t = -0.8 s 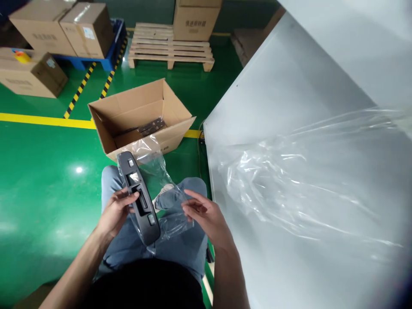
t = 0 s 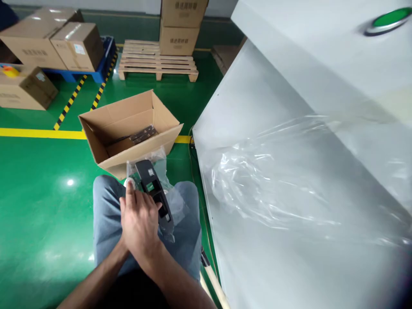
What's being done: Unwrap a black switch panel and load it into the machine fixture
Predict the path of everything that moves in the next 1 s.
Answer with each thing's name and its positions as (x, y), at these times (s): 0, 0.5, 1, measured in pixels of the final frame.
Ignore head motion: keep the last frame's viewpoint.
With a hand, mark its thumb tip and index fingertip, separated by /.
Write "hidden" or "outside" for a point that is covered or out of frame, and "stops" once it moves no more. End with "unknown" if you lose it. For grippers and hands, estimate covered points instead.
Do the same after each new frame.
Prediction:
black switch panel: (154, 194) (125, 183) (120, 182)
small clear plastic bag: (162, 187) (139, 171) (132, 166)
left hand: (158, 198)/(150, 200) (134, 186)/(126, 193) (128, 183)/(123, 190)
right hand: (126, 199)/(125, 183) (169, 200)/(151, 218) (156, 207)/(154, 216)

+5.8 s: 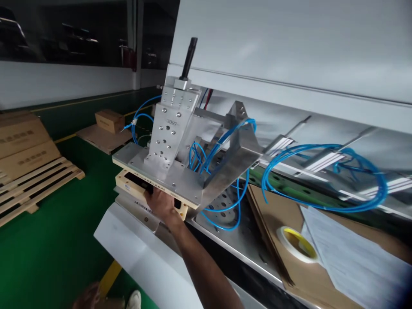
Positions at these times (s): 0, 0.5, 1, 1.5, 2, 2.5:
black switch panel: hidden (142, 183) (144, 186) (145, 191) stops

